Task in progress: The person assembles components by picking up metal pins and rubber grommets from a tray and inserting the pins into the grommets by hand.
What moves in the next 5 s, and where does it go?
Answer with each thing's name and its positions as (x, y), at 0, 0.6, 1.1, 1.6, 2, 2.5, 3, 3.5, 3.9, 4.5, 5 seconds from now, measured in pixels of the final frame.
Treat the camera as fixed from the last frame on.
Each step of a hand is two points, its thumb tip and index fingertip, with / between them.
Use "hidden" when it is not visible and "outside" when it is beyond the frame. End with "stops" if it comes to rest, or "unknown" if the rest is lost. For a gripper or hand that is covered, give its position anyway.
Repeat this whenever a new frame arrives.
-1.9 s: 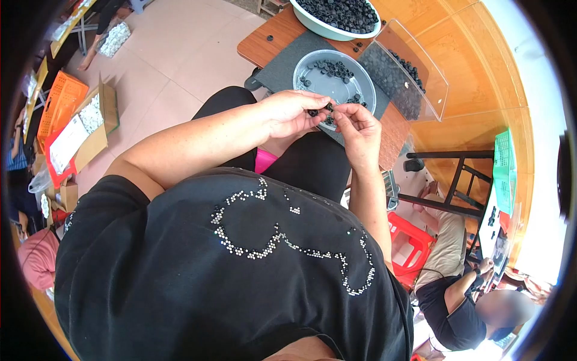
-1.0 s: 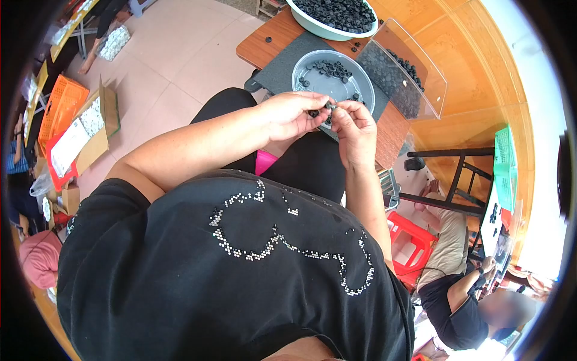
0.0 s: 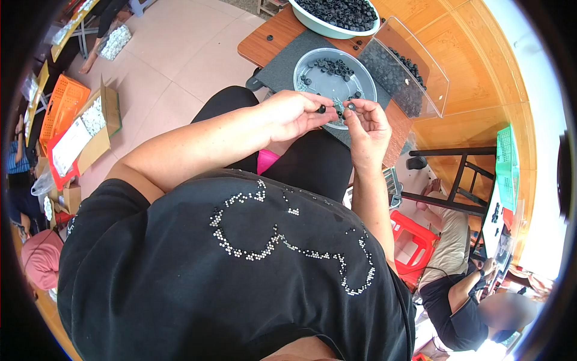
black rubber grommet: (351, 106) (341, 108) (339, 110) (341, 106) (339, 106) (342, 106) (340, 106) stops
black rubber grommet: (322, 109) (333, 103) (335, 107) stops
left hand: (320, 101)/(331, 104) (326, 95)/(339, 101) (329, 103)/(340, 101) (329, 102)/(339, 98) (327, 98)/(337, 96) (329, 98)/(338, 95) (331, 99)/(341, 94) (332, 98)/(340, 96) (325, 93)/(337, 96) (329, 96)/(340, 99) (332, 109)/(344, 103)
right hand: (348, 110)/(353, 101) (339, 114)/(347, 107) (338, 116)/(344, 107) (340, 113)/(346, 106) (339, 113)/(346, 105) (342, 114)/(348, 107) (343, 114)/(349, 110) (341, 115)/(347, 111) (343, 116)/(349, 113) (338, 116)/(343, 111) (338, 118)/(345, 114)

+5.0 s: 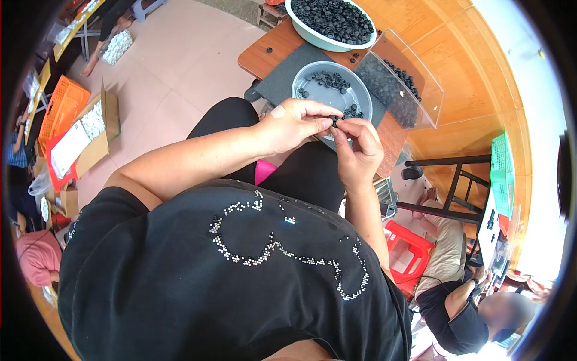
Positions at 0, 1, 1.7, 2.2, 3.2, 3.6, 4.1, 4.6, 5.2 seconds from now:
black rubber grommet: (334, 121) (330, 125) (319, 122) (325, 126) (343, 132) (341, 133) (338, 133) (336, 130) hidden
black rubber grommet: (333, 119) (330, 124) (319, 122) (325, 125) (342, 131) (340, 132) (338, 132) (336, 129) hidden
left hand: (329, 122)/(340, 116) (324, 127)/(338, 121) (318, 129)/(332, 120) (324, 133)/(339, 123) (337, 141)/(354, 124) (335, 138)/(352, 127) (331, 138)/(346, 128) (327, 139)/(341, 127) (286, 143)/(295, 141)
right hand: (335, 131)/(341, 127) (327, 132)/(330, 116) (315, 132)/(319, 118) (320, 134)/(325, 117) (342, 142)/(341, 119) (338, 142)/(339, 122) (334, 140)/(334, 125) (329, 137)/(333, 122) (377, 100)/(379, 94)

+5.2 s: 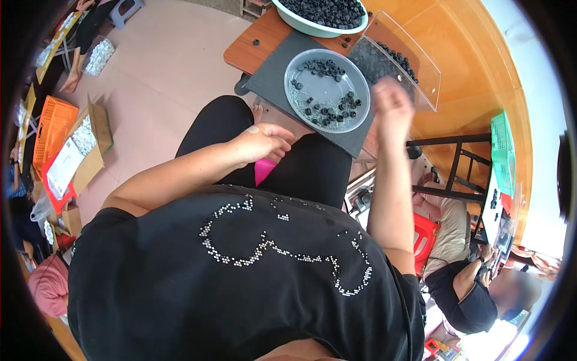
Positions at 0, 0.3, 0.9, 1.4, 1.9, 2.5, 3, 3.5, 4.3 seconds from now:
black rubber grommet: hidden hidden hidden hidden (345, 108) (318, 122) (316, 147) (314, 146) (296, 156)
left hand: (283, 142)/(292, 138) (272, 122)/(279, 115) (243, 55)/(245, 59) (240, 63)/(242, 66) (230, 82)/(235, 79) (291, 118)/(298, 118) (308, 142)/(317, 140) (308, 141)/(315, 142) (293, 149)/(295, 148)
right hand: (377, 90)/(378, 83) (373, 100)/(375, 95) (387, 143)/(397, 144) (388, 146)/(386, 151) (349, 113)/(351, 107) (322, 131)/(324, 121) (314, 153)/(320, 143) (320, 154)/(325, 147) (321, 147)/(327, 140)

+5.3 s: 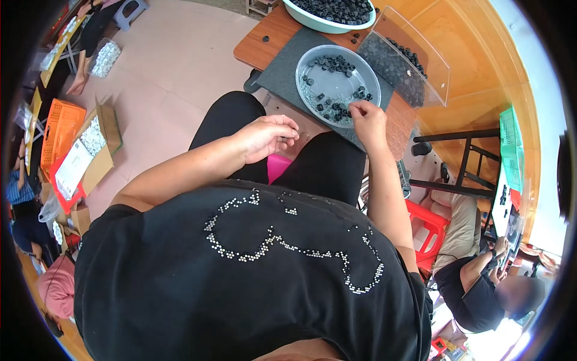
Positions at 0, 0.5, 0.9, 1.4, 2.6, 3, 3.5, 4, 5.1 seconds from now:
black rubber grommet: hidden hidden (306, 109) (328, 117) (325, 127) (328, 120) (341, 121) (337, 124) (334, 119)
black rubber grommet: (283, 139) (278, 130) (292, 119) hidden hidden (318, 133) (325, 121) (327, 119) (328, 116)
small metal pin: hidden hidden (349, 107) (333, 116) (325, 126) (329, 120) (339, 119) hidden hidden
left hand: (294, 131)/(297, 129) (291, 120)/(295, 119) (302, 107)/(309, 107) (321, 116)/(330, 109) (327, 128)/(335, 117) (322, 119)/(334, 109) (317, 118)/(326, 113) (326, 116)/(330, 108) (322, 109)/(328, 106)
right hand: (354, 108)/(354, 104) (343, 92)/(344, 92) (355, 96)/(354, 96) (339, 117)/(337, 112) (325, 131)/(329, 128) (328, 129)/(331, 115) (341, 126)/(341, 114) (338, 129)/(343, 122) (337, 126)/(339, 116)

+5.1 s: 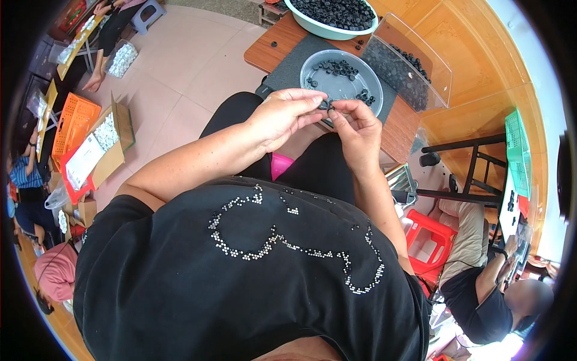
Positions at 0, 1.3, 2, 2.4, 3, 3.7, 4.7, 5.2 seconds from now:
black rubber grommet: (330, 107) (332, 105) (334, 103) (329, 105) (326, 107) (326, 110) (336, 104) (356, 97)
black rubber grommet: (324, 105) (329, 103) (332, 102) (327, 104) (325, 107) (326, 109) (336, 103) (356, 96)
left hand: (318, 97)/(325, 96) (328, 103)/(333, 96) (328, 108)/(336, 97) (320, 108)/(329, 99) (319, 110)/(331, 100) (316, 112)/(328, 89) (310, 117)/(320, 108) (306, 119)/(318, 109)
right hand: (332, 114)/(334, 105) (334, 114)/(342, 109) (337, 114)/(341, 106) (328, 114)/(333, 99) (324, 116)/(326, 106) (321, 117)/(328, 103) (332, 110)/(340, 100) (364, 100)/(360, 93)

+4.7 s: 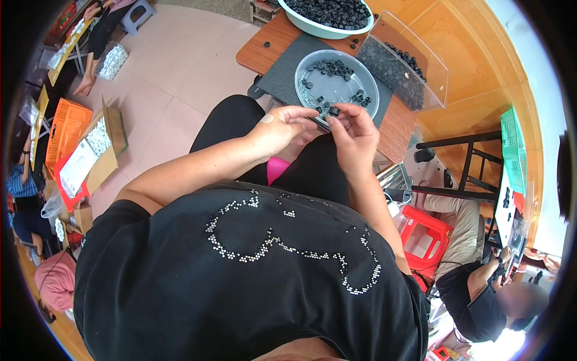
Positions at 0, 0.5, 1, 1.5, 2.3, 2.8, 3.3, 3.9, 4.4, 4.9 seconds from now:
black rubber grommet: (334, 111) (354, 104) hidden hidden hidden hidden hidden hidden hidden hidden
black rubber grommet: (334, 110) (354, 103) hidden hidden hidden hidden hidden hidden hidden hidden
black rubber grommet: hidden hidden hidden (354, 98) (324, 98) hidden hidden hidden hidden hidden
black rubber grommet: hidden hidden hidden hidden (334, 108) (334, 101) (334, 95) (333, 93) (347, 92) (331, 94)
left hand: (307, 125)/(317, 114) (303, 126)/(314, 115) (294, 125)/(304, 117) (297, 126)/(305, 123) (319, 99)/(322, 98) (321, 96)/(322, 99) (327, 92)/(328, 93) (329, 90)/(331, 91) (322, 90)/(322, 89) (328, 91)/(329, 89)
right hand: (330, 118)/(338, 107) (362, 107)/(358, 100) (419, 69)/(414, 69) (357, 102)/(357, 96) (324, 104)/(327, 95) (336, 101)/(338, 92) (339, 97)/(338, 94) (334, 96)/(334, 92) (345, 95)/(347, 92) (331, 96)/(329, 94)

